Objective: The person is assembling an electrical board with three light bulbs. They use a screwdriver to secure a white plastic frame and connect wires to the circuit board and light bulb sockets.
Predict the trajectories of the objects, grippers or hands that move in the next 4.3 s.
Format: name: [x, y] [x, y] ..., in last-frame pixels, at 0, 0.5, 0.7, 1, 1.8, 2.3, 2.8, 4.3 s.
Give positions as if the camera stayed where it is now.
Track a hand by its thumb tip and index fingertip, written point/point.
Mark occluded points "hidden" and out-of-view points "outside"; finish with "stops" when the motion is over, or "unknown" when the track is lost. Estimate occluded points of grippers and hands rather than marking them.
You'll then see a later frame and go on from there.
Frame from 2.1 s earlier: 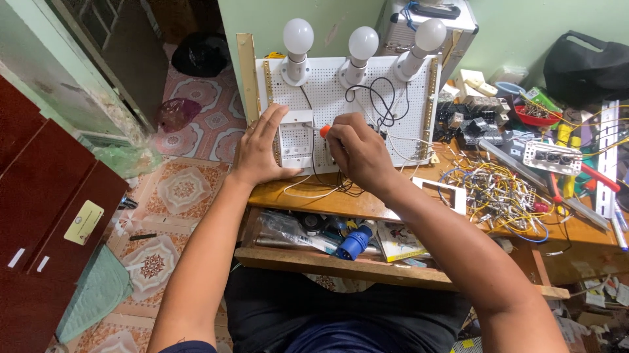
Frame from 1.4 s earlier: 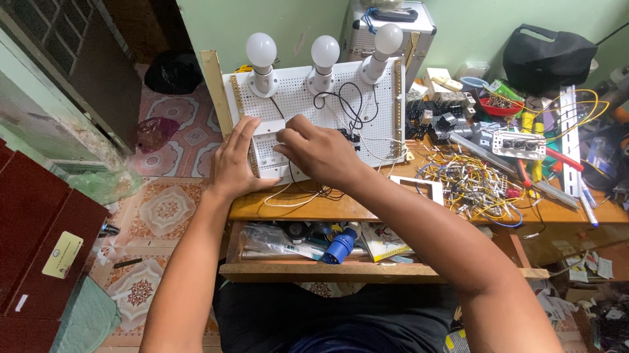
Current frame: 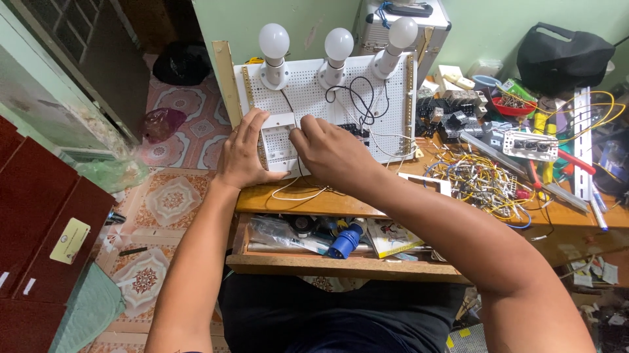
orange and blue screwdriver: hidden hidden [297, 137] [295, 135] [293, 164] [293, 166] [291, 162] [304, 155]
right hand: [301, 147]/[304, 140] [308, 141]/[311, 137] [303, 143]/[312, 140] [294, 146]/[308, 141] [293, 174]/[300, 164] [291, 175]/[299, 166] [287, 168]/[297, 165] [295, 157]/[306, 148]

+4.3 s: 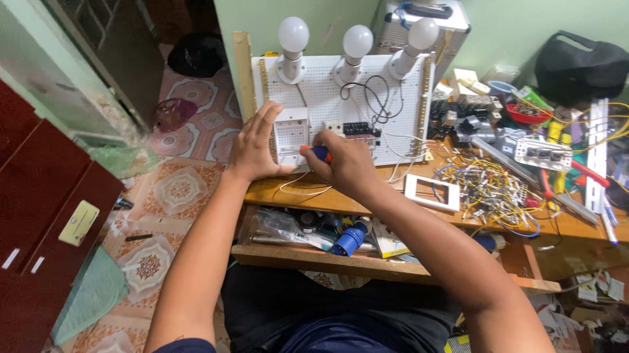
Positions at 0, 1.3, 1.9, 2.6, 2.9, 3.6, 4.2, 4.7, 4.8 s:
orange and blue screwdriver: [314, 152] hidden hidden hidden [296, 164] [488, 270] [537, 301] [510, 301] [516, 302]
left hand: [296, 169]/[283, 106] [292, 161]/[284, 107] [283, 157]/[281, 108] [280, 156]/[282, 107] [299, 167]/[283, 105] [296, 142]/[278, 85] [299, 180]/[296, 176] [380, 237]/[380, 220] [394, 247]/[395, 228]
right hand: [306, 153]/[317, 145] [286, 167]/[303, 153] [285, 173]/[292, 165] [279, 170]/[295, 161] [283, 169]/[298, 161] [516, 254]/[499, 253] [570, 273]/[541, 284] [540, 273]/[514, 281] [544, 273]/[520, 283]

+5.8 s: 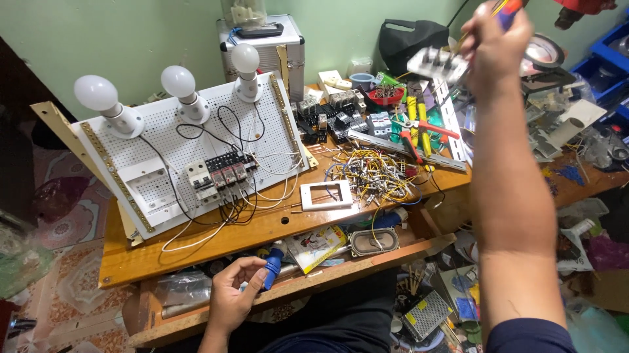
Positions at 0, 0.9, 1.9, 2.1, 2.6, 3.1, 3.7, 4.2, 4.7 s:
orange and blue screwdriver: [501, 18] [310, 280] [235, 330] [290, 298] [397, 234] [336, 230] [307, 229] [291, 220] [221, 219]
white three-switch plate: [438, 66] [263, 321] [285, 319] [320, 284] [455, 192] [335, 178] [283, 186] [271, 195] [271, 195]
bundle of yellow and black wires: [404, 121] [203, 287] outside outside [284, 258] [199, 252] [212, 245] [218, 248] [179, 241]
left hand: [265, 272]/[266, 266] outside/[234, 313] outside/[234, 290] [254, 334]/[269, 278] [208, 301]/[223, 286] [96, 281]/[114, 280] [142, 227]/[146, 229] [186, 225]/[192, 232] [151, 251]/[159, 251]
right hand: [482, 6]/[488, 9] [287, 254]/[280, 246] outside/[234, 337] [276, 338]/[269, 287] [441, 223]/[418, 190] [332, 184]/[316, 191] [283, 199]/[283, 203] [264, 227]/[258, 216] [205, 235]/[207, 228]

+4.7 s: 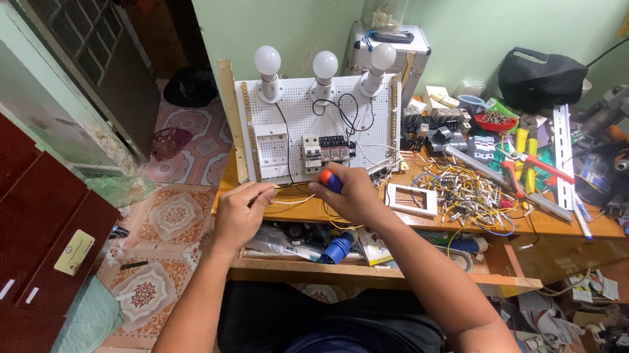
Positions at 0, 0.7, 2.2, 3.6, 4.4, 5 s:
orange and blue screwdriver: [331, 182] [288, 178] [285, 145] [274, 141] [269, 149] [270, 152]
bundle of yellow and black wires: [300, 187] [320, 216] [320, 202] [314, 192] [310, 193] [310, 194]
left hand: [275, 189]/[279, 192] [264, 180]/[271, 179] [282, 188]/[275, 178] stops
right hand: [315, 191]/[318, 186] [279, 186]/[279, 180] [291, 148]/[287, 141] [279, 147]/[279, 142] [281, 155]/[276, 150] [281, 157]/[278, 152]

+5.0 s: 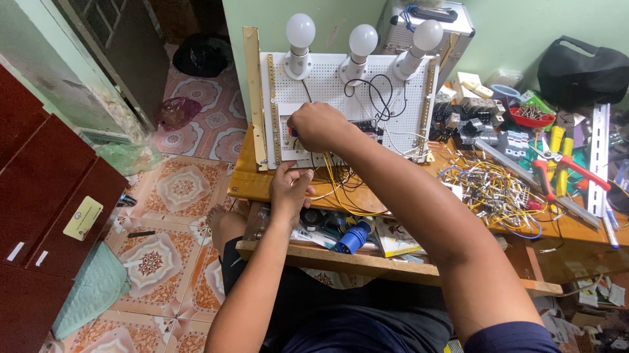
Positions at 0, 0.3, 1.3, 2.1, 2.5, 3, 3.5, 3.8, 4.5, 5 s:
orange and blue screwdriver: [294, 132] [293, 132] hidden hidden hidden hidden hidden hidden hidden [291, 146]
bundle of yellow and black wires: [332, 180] [333, 181] [333, 181] [330, 182] [334, 185] [341, 190] stops
left hand: [307, 172]/[293, 163] [308, 171]/[293, 162] [309, 163]/[292, 150] [301, 163]/[291, 150] [290, 168]/[282, 166] [294, 169]/[276, 153] [298, 169]/[273, 150] [301, 170]/[275, 150] stops
right hand: [306, 138]/[302, 133] [300, 140]/[301, 132] [300, 140]/[303, 135] [297, 144]/[298, 139] [303, 150]/[298, 143] [298, 138]/[300, 136] [296, 136]/[299, 137] [295, 150]/[298, 147] [306, 162]/[302, 152] [307, 162]/[300, 152]

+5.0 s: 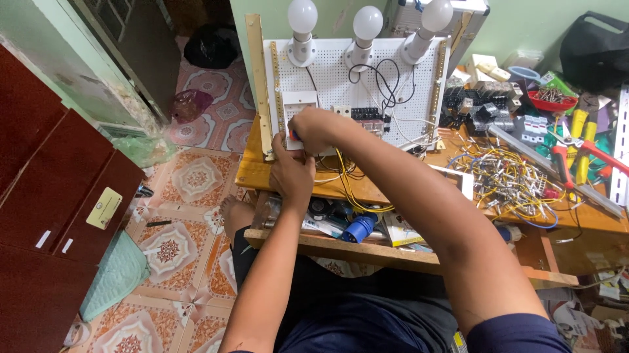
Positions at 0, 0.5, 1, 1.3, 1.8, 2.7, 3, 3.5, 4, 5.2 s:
orange and blue screwdriver: [294, 134] [346, 160] [353, 183] [359, 172] [321, 203] [445, 181] [432, 155] [414, 150] [413, 163] [443, 176]
white three-switch plate: [415, 149] [415, 149] [415, 149] [415, 149] [415, 149] [415, 149] [415, 155] [411, 155] [412, 154] [421, 176]
bundle of yellow and black wires: [345, 178] [328, 147] [327, 143] [328, 138] [326, 143] [322, 142] [318, 141] [306, 152] [299, 155] [289, 160]
left hand: [307, 156]/[283, 138] [303, 160]/[285, 142] [292, 165]/[287, 155] [289, 166]/[287, 157] [294, 155]/[287, 152] [288, 179]/[283, 170] [285, 197]/[281, 188] [287, 221]/[287, 218] [270, 234]/[270, 230] [246, 254]/[246, 249]
right hand: [309, 150]/[303, 140] [335, 167]/[340, 155] [342, 191]/[345, 170] [346, 178]/[345, 164] [308, 206]/[307, 175] [425, 188]/[424, 162] [411, 161]/[415, 153] [388, 158]/[410, 156] [407, 168]/[409, 129] [413, 178]/[409, 167]

